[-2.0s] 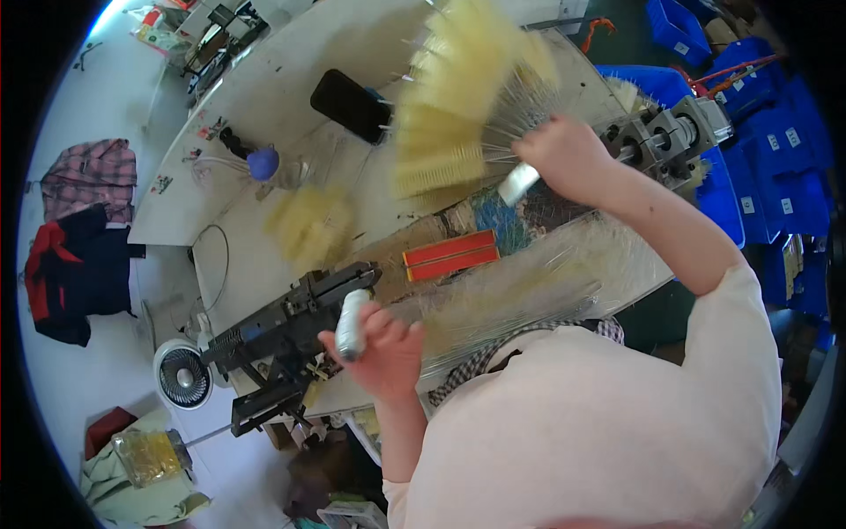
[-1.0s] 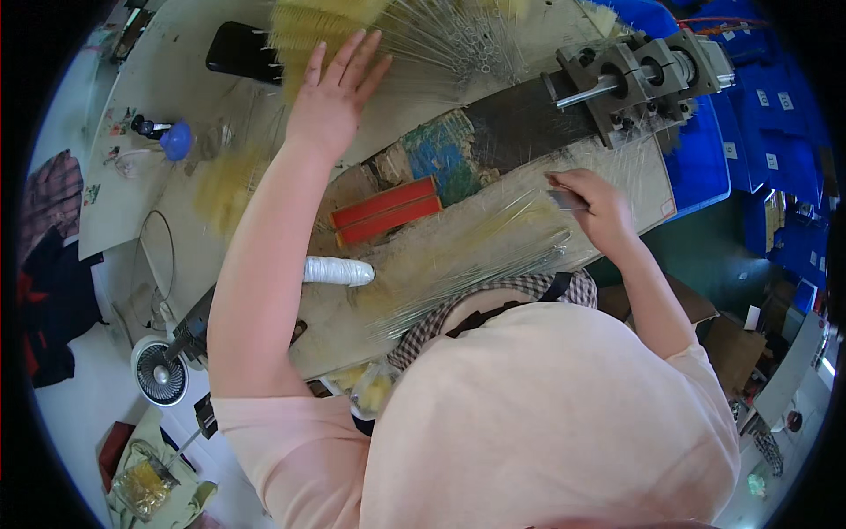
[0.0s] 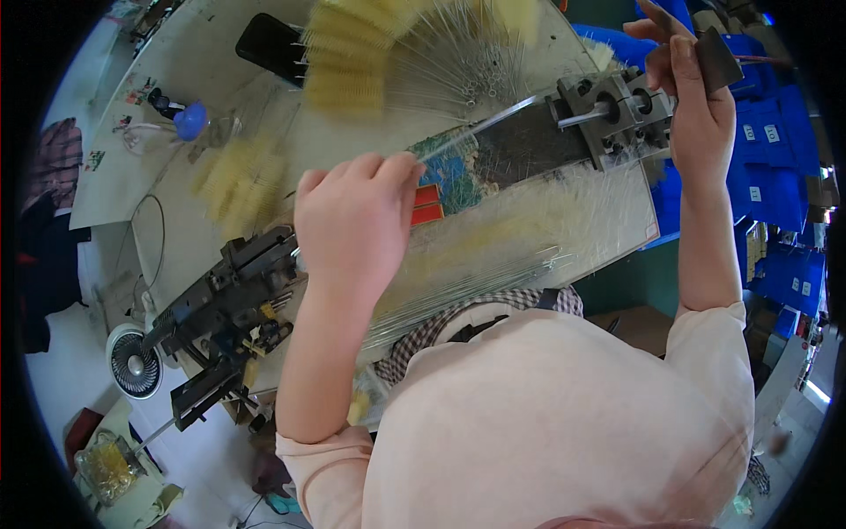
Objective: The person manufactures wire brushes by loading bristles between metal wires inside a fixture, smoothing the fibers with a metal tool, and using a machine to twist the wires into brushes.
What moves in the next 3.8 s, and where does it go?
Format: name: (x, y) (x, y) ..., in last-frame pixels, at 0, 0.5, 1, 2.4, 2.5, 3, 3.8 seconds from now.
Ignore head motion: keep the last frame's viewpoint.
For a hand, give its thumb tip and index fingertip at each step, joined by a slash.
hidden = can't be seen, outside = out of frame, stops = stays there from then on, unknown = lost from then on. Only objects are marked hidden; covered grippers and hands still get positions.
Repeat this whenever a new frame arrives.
flat metal scraper: (715, 61) (624, 23) (341, 241) (442, 190) (445, 185) (489, 57) (405, 129)
red tray with yellow rim: (424, 205) (424, 205) (424, 205) (427, 189) (429, 186) (441, 124) (411, 179)
white-wrapped clamp lever: (343, 262) (337, 265) (332, 268) (321, 266) stops
folded metal wire: (443, 145) (452, 159) (457, 149) (391, 175) stops
bunch of yellow bristles: hidden hidden hidden (258, 336) (258, 337) (427, 205) (358, 209)
left hand: (403, 178)/(397, 176) (401, 197)/(399, 193) (305, 281)/(289, 264) (274, 336)/(292, 326) (266, 346)/(282, 334) (418, 232)/(434, 244) (320, 203)/(371, 188)
right hand: (680, 49)/(645, 15) (574, 19)/outside (370, 219)/(354, 212) (457, 189)/(425, 171) (462, 178)/(434, 158) (470, 104)/(459, 96) (413, 148)/(414, 150)

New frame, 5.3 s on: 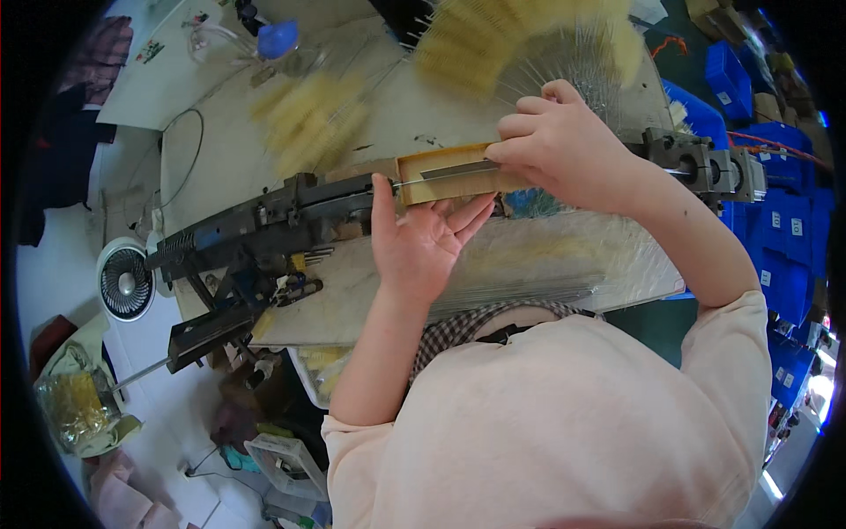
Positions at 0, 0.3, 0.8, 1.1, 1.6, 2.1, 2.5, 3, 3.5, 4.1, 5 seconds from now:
flat metal scraper: (459, 169) (486, 168) (473, 155) (462, 167) (534, 156) (523, 155) (520, 159) (606, 186) (585, 273) (693, 202) (525, 187)
red tray with yellow rim: (463, 173) (467, 170) (469, 173) (467, 172) (473, 170) (476, 168) (473, 175) (507, 208) stops
white-wrapped clamp lever: (399, 229) (399, 229) (399, 229) (399, 229) (399, 229) (399, 229) (399, 229) (399, 229) (399, 229) (399, 229) (446, 224)
bunch of yellow bristles: (456, 179) (466, 173) (470, 175) (463, 176) (477, 172) (480, 172) (475, 180) (514, 174) (514, 174) (514, 174) (482, 170)
folded metal wire: hidden hidden hidden hidden hidden hidden hidden hidden hidden (603, 228) (604, 263)
left hand: (371, 178)/(448, 154) (367, 182)/(440, 159) (372, 181)/(446, 158) (371, 178)/(444, 155) (376, 180)/(439, 157) (385, 174)/(446, 158) (392, 170)/(447, 160) (455, 229)/(457, 217) (256, 366)/(264, 356) (267, 342)/(281, 332) (475, 260)/(478, 224)
right hand: (521, 166)/(514, 164) (549, 169)/(532, 163) (536, 163)/(526, 153) (521, 168)/(512, 159) (576, 197)/(562, 174) (562, 230)/(536, 171) (561, 234)/(535, 174) (619, 221)/(614, 193) (602, 275)/(597, 263) (667, 214)/(665, 215) (541, 196)/(525, 169)

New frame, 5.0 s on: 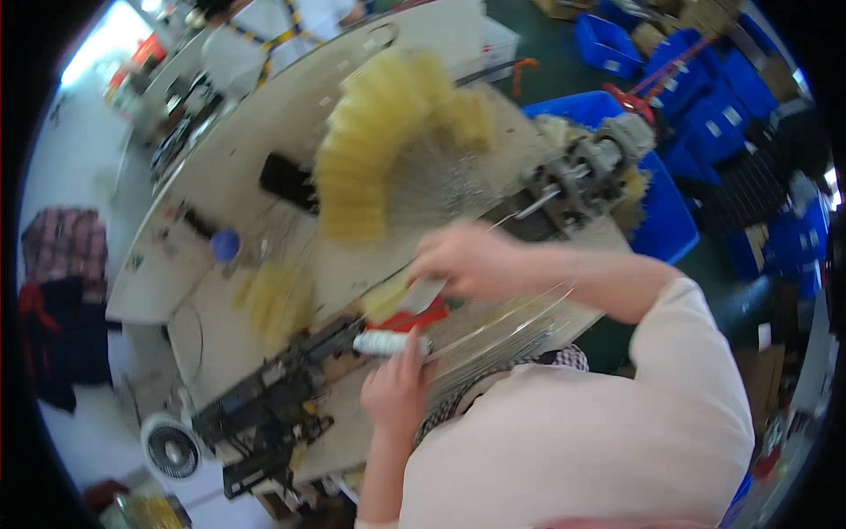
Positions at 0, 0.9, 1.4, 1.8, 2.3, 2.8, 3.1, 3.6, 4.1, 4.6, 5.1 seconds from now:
flat metal scraper: (422, 294) (496, 73) (483, 89) (464, 334) (363, 343) (383, 367) (407, 368) (435, 290) (443, 281) (468, 296) (417, 228)
red tray with yellow rim: (414, 315) (414, 315) (414, 315) (414, 315) (414, 315) (414, 315) (414, 315) (400, 318) (410, 311) (427, 334) (353, 268)
white-wrapped clamp lever: (390, 344) (334, 363) (348, 362) (359, 362) (371, 362) (354, 359) (360, 357) (360, 364) stops
bunch of yellow bristles: (389, 296) (338, 237) hidden hidden hidden hidden hidden hidden hidden hidden hidden
folded metal wire: (502, 317) (449, 266) (415, 270) (423, 310) (459, 246) (444, 255) (415, 274) stops
bunch of yellow bristles: hidden hidden hidden hidden hidden hidden hidden hidden (305, 433) (322, 423) (403, 281)
left hand: (427, 360)/(413, 333) (421, 299)/(409, 300) (389, 314)/(382, 307) (385, 348)/(376, 346) (366, 359)/(366, 344) (386, 342)/(362, 333) (393, 347)/(367, 335) (318, 466)/(328, 458) (306, 442)/(320, 428) (321, 434)/(333, 430) (419, 290)/(438, 297)
right hand: (437, 293)/(416, 281) (466, 89)/(440, 75) (411, 105)/(403, 91) (467, 299)/(432, 289) (371, 323)/(361, 319) (377, 337)/(359, 332) (418, 354)/(379, 341) (448, 283)/(423, 266) (455, 277)/(430, 260) (470, 291)/(452, 287) (417, 243)/(398, 229)

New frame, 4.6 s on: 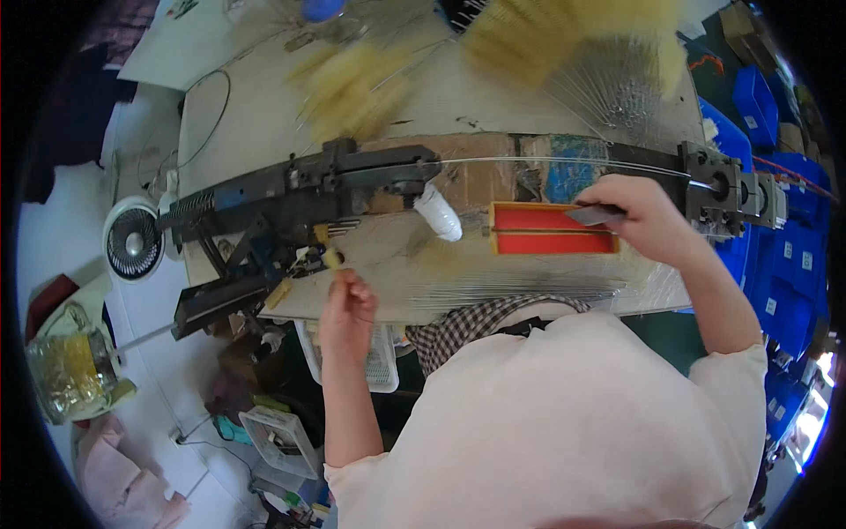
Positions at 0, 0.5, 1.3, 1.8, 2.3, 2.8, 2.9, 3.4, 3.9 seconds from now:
flat metal scraper: (595, 214) (608, 117) (559, 111) (522, 157) (498, 157) (497, 179) (500, 165) (529, 146) (508, 138)
red tray with yellow rim: (553, 229) (536, 103) (526, 159) (517, 158) (505, 158) (508, 156) (509, 157) (521, 158) (517, 162)
bunch of yellow bristles: (332, 259) (544, 153) (493, 167) (506, 161) (500, 163) (497, 159) (496, 159) (520, 163) (523, 165)
left hand: (324, 272)/(341, 273) (558, 174)/(569, 194) (428, 154)/(508, 147) (413, 153)/(507, 146) (420, 151)/(501, 142) (416, 157)/(503, 143) (415, 154)/(502, 141) (415, 148)/(499, 141) (412, 152)/(492, 143)
right hand: (600, 212)/(585, 195) (600, 130)/(584, 100) (603, 130)/(586, 115) (586, 162)/(575, 155) (558, 160)/(547, 155) (560, 189)/(538, 175) (560, 178)/(546, 168) (588, 157)/(579, 147) (566, 152)/(558, 140)

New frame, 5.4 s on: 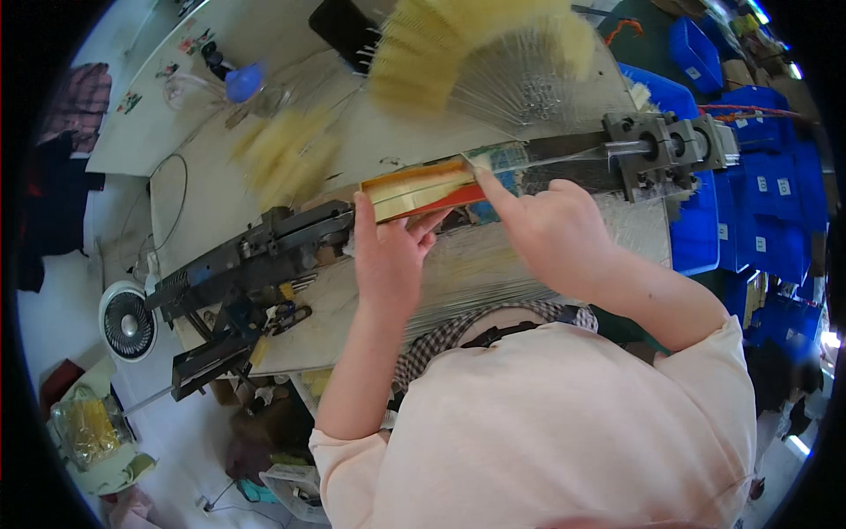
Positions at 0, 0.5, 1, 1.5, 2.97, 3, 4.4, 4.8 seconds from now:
flat metal scraper: (469, 164) (559, 229) (578, 258) (666, 196) (509, 94) (522, 91) (388, 224) (404, 291)
red tray with yellow rim: (423, 190) (434, 211) stops
white-wrapped clamp lever: hidden (392, 249) (392, 249) (392, 249) (392, 249) (392, 249) (400, 256) (370, 247)
bunch of yellow bristles: (419, 190) (452, 180) (452, 180) (452, 180) (420, 103) (416, 126) stops
folded metal wire: hidden hidden hidden (587, 201) (454, 169) (453, 149) (510, 154) (468, 171)
left hand: (358, 193)/(410, 177) (380, 281)/(400, 266) (248, 393)/(258, 382) (270, 355)/(281, 342) (395, 289)/(376, 268) (392, 288)/(378, 269) (413, 238)/(414, 224) (406, 241)/(379, 221)
right hand: (520, 228)/(488, 176) (579, 243)/(568, 221) (595, 260)/(587, 248) (638, 198)/(649, 183) (537, 104)/(519, 84) (536, 102)/(520, 82) (405, 207)/(393, 199) (417, 263)/(394, 244)

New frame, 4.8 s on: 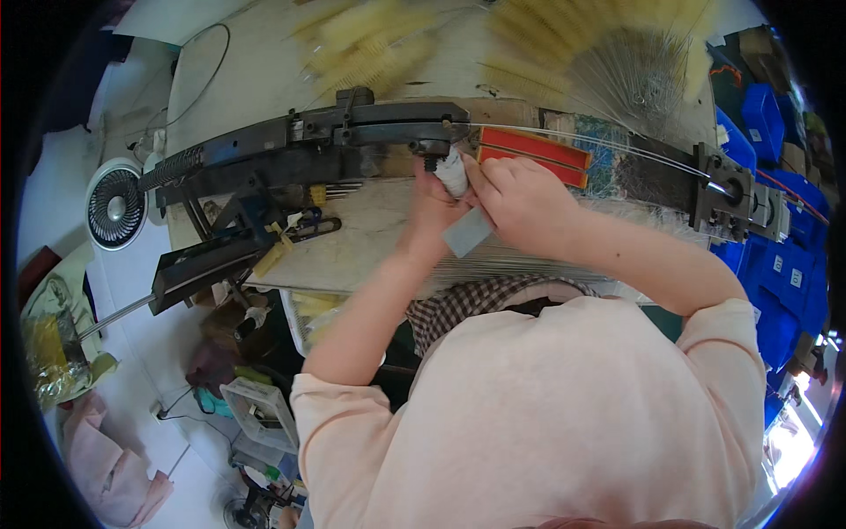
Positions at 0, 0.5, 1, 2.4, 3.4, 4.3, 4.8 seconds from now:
flat metal scraper: (468, 231) (588, 108) (614, 250) (633, 178) (583, 164) (673, 92) (578, 112)
red tray with yellow rim: (534, 155) (534, 155) (534, 155) (534, 155) (536, 154) (614, 59) (553, 135)
bunch of yellow bristles: (522, 79) (528, 80) (554, 167) hidden hidden hidden hidden
bunch of yellow bristles: hidden hidden hidden hidden (298, 217) (618, 147) (511, 133)
left hand: (480, 178)/(458, 147) (427, 236)/(428, 225) (481, 232)/(490, 228) (351, 242)/(375, 246) (303, 230)/(322, 222) (618, 155)/(618, 177) (498, 148)/(522, 170)
right hand: (491, 206)/(474, 177) (595, 121)/(591, 105) (590, 243)/(592, 229) (655, 191)/(642, 156) (599, 169)/(578, 135) (665, 114)/(654, 98) (605, 137)/(586, 122)

